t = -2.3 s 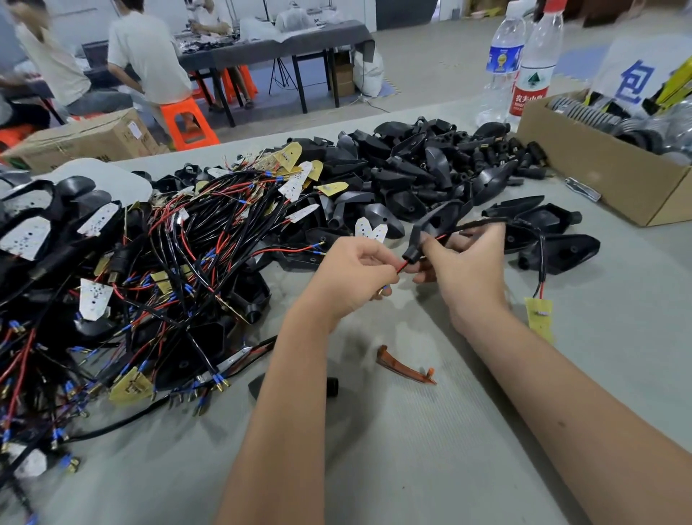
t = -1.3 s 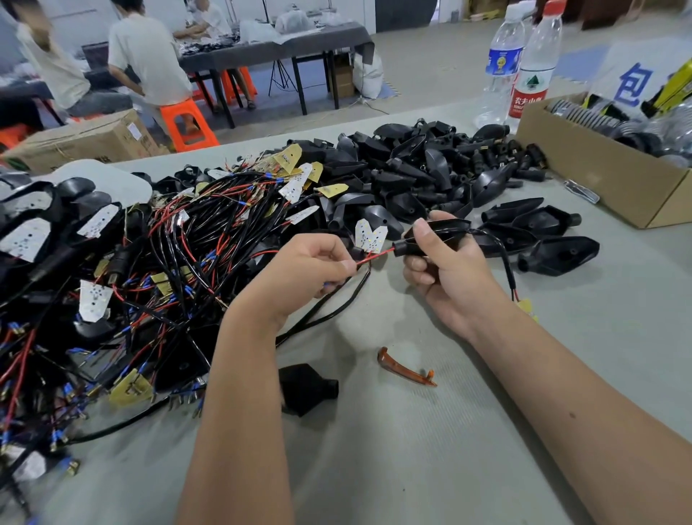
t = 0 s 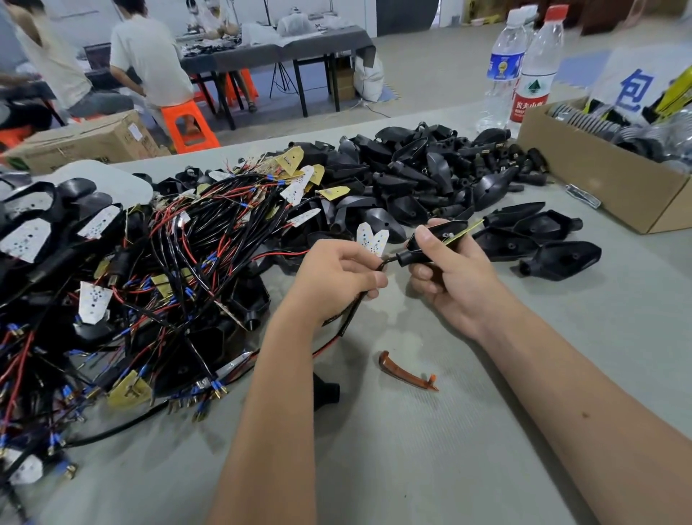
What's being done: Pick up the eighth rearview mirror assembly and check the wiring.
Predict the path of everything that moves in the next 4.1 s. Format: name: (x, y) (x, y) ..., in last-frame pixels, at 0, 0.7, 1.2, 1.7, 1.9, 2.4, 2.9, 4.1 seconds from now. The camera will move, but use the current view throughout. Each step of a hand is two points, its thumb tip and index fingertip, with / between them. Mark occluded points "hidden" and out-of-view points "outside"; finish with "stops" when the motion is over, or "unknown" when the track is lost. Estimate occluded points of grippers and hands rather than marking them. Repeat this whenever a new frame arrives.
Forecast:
black mirror housing with LED board and cable: (438, 238) (434, 234) (438, 239) (466, 236) (467, 236) (469, 235) (479, 232) (441, 260)
left hand: (379, 282)/(377, 273) (352, 284)/(362, 284) (359, 283)/(371, 284) (330, 277)/(332, 298) (299, 272)/(316, 289) (316, 256)/(323, 253) (319, 252)/(315, 269) (289, 237)/(291, 240)
right hand: (415, 230)/(428, 227) (426, 229)/(431, 231) (426, 228)/(425, 237) (451, 232)/(452, 230) (455, 230)/(455, 229) (455, 229)/(458, 228) (464, 228)/(471, 231) (429, 250)/(445, 251)

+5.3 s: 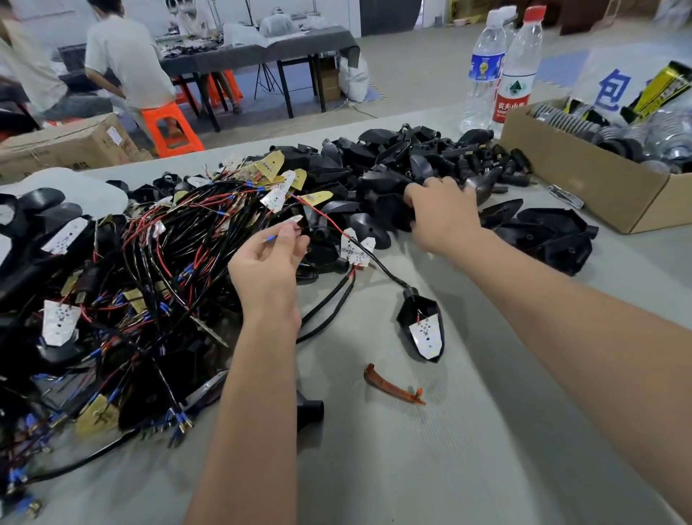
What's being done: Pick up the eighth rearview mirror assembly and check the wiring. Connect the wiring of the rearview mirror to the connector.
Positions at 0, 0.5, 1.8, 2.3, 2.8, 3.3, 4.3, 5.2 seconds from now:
black mirror housing with LED board and cable: (421, 326) (449, 339) (451, 418) (448, 416) (449, 416) (449, 418) (449, 422) (457, 437)
black connector stalk with brass tip: hidden (429, 169) (400, 236) (385, 239) (400, 230) (396, 234) (398, 237) (406, 234)
left hand: (287, 232)/(294, 228) (272, 237)/(288, 244) (364, 256)/(374, 265) (356, 252)/(356, 259) (355, 264)/(353, 257) (361, 264)/(355, 259) (372, 259)/(368, 258) (373, 256)/(380, 257)
right hand: (418, 221)/(414, 200) (436, 175)/(434, 163) (393, 236)/(392, 227) (384, 247)/(383, 226) (400, 233)/(403, 223) (393, 240)/(397, 228) (396, 235)/(401, 231) (405, 227)/(405, 236)

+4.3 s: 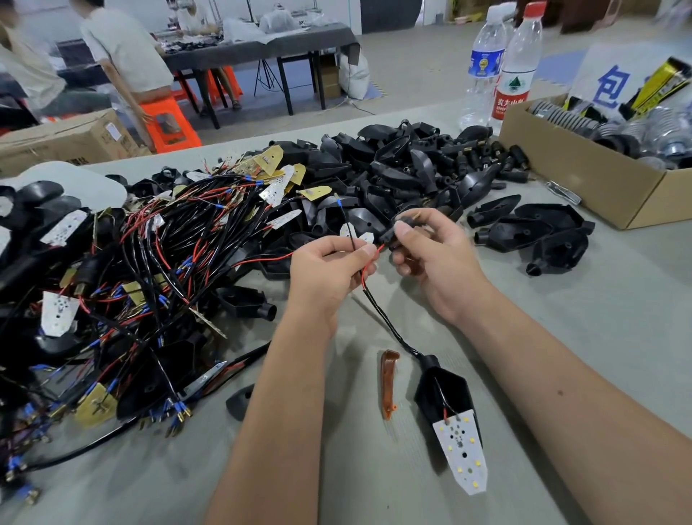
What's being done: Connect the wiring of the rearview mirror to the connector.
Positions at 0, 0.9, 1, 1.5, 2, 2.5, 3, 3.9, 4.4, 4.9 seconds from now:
black mirror housing with LED board and cable: (447, 413) (454, 428) (457, 427) (456, 428) (457, 428) (457, 430) (457, 430) (458, 429) (456, 409) (440, 389)
black connector stalk with brass tip: (397, 231) (405, 228) (404, 228) (399, 227) (407, 223) (403, 225) (402, 227) (416, 220) (413, 225) (399, 236)
left hand: (371, 253)/(367, 251) (372, 249)/(379, 251) (376, 250)/(382, 254) (378, 256)/(383, 261) (390, 242)/(400, 251) (382, 249)/(389, 252) (386, 249)/(391, 248) (389, 255)/(396, 256) (396, 278)/(392, 273) (383, 265)/(387, 261)
right hand: (395, 228)/(400, 224) (405, 221)/(404, 229) (402, 220)/(401, 232) (393, 222)/(395, 233) (408, 217)/(399, 229) (402, 221)/(396, 231) (400, 224)/(392, 234) (411, 218)/(405, 227) (415, 215)/(407, 227) (407, 221)/(397, 230)

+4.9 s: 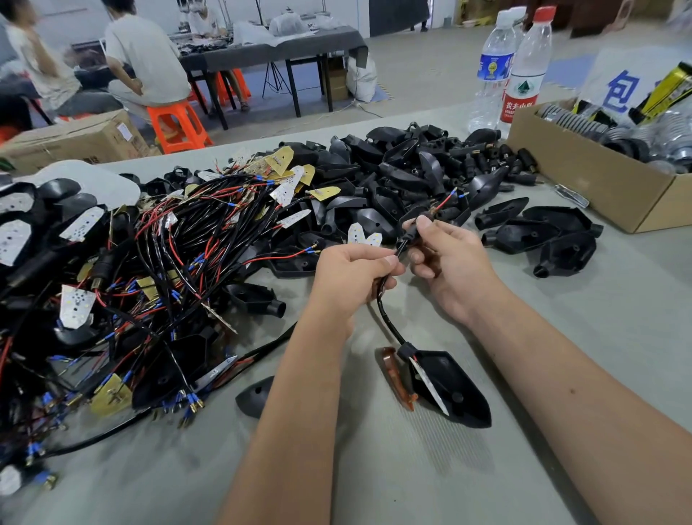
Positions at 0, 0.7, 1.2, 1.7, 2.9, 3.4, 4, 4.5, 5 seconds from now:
black mirror housing with LED board and cable: (447, 388) (425, 384) (418, 385) (440, 389) (412, 365) (414, 360) (403, 343) (360, 255) (350, 251)
black connector stalk with brass tip: (408, 237) (402, 232) (379, 245) (365, 270) (376, 278) (375, 280) (384, 275) (400, 227) (400, 228)
left hand: (391, 265)/(395, 261) (388, 255)/(395, 255) (369, 218)/(378, 237) (344, 221)/(349, 225) (336, 219)/(343, 224) (323, 209)/(333, 212) (310, 206)/(322, 211) (377, 272)/(372, 254) (369, 269)/(366, 245)
right hand: (415, 222)/(406, 231) (403, 228)/(386, 228) (375, 241)/(368, 254) (359, 275)/(374, 291) (374, 259)/(350, 279) (372, 265)/(356, 287) (372, 260)/(364, 272) (411, 228)/(394, 210) (411, 238)/(393, 212)

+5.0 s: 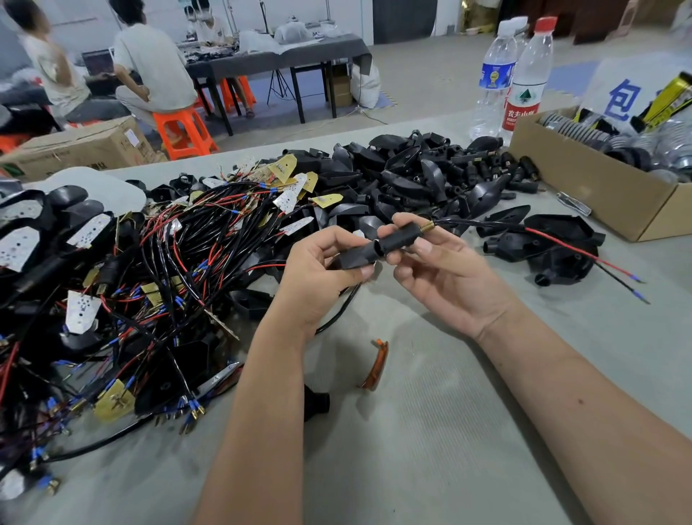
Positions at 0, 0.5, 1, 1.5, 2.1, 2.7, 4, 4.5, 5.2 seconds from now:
black mirror housing with LED board and cable: (351, 259) (362, 264) (356, 260) (359, 263) (361, 296) (354, 322) (350, 284) (334, 264) (262, 257)
black connector stalk with brass tip: (400, 237) (409, 249) (400, 239) (397, 245) (401, 252) (384, 277) (391, 258) (378, 251) (306, 265)
left hand: (370, 277)/(367, 253) (377, 280)/(375, 261) (367, 277)/(371, 256) (380, 262)/(380, 263) (379, 259)/(397, 279) (381, 274)/(390, 291) (348, 279)/(355, 270) (323, 255)/(328, 252) (234, 222)/(253, 256)
right hand: (412, 246)/(394, 221) (413, 233)/(430, 245) (410, 243)/(400, 222) (403, 247)/(392, 232) (416, 227)/(399, 239) (383, 254)/(388, 269) (415, 230)/(412, 238) (429, 220)/(412, 249) (370, 276)/(368, 276)

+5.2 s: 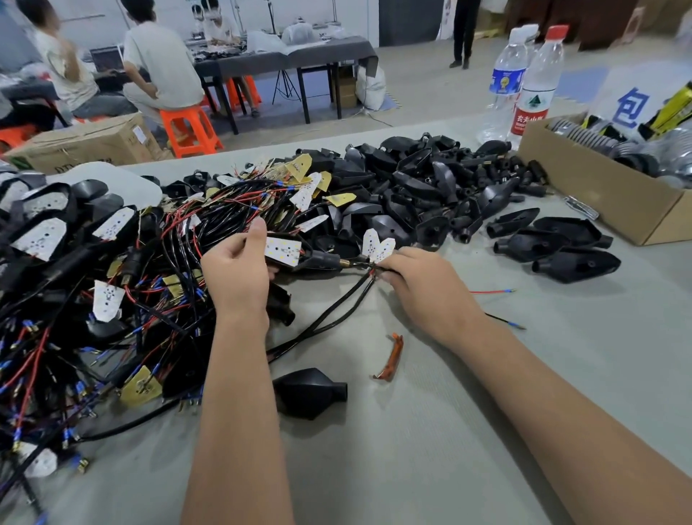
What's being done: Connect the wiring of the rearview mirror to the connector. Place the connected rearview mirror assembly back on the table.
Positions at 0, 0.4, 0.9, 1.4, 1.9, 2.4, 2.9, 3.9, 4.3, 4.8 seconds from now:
black mirror housing with LED board and cable: (281, 252) (268, 249) (263, 251) (243, 233) (63, 161) (37, 241) stops
black connector stalk with brass tip: (323, 261) (309, 254) (303, 256) (288, 243) (79, 212) (8, 277) stops
white LED board with black cable: hidden hidden hidden hidden hidden hidden hidden (292, 217) (284, 140) (460, 141)
left hand: (256, 218)/(272, 251) (238, 216)/(251, 254) (235, 219)/(244, 266) (198, 197)/(216, 242) (71, 280)/(78, 283) outside (144, 248)/(156, 236) (278, 231)/(272, 233) (272, 173)/(269, 177) (360, 159)/(363, 182)
right hand: (384, 273)/(381, 273) (400, 272)/(401, 282) (390, 273)/(373, 257) (306, 249)/(325, 267) (52, 201)/(91, 222) (55, 260)/(53, 218) (251, 173)/(249, 175) (309, 219)/(311, 210) (328, 205)/(347, 160) (418, 182)/(404, 214)

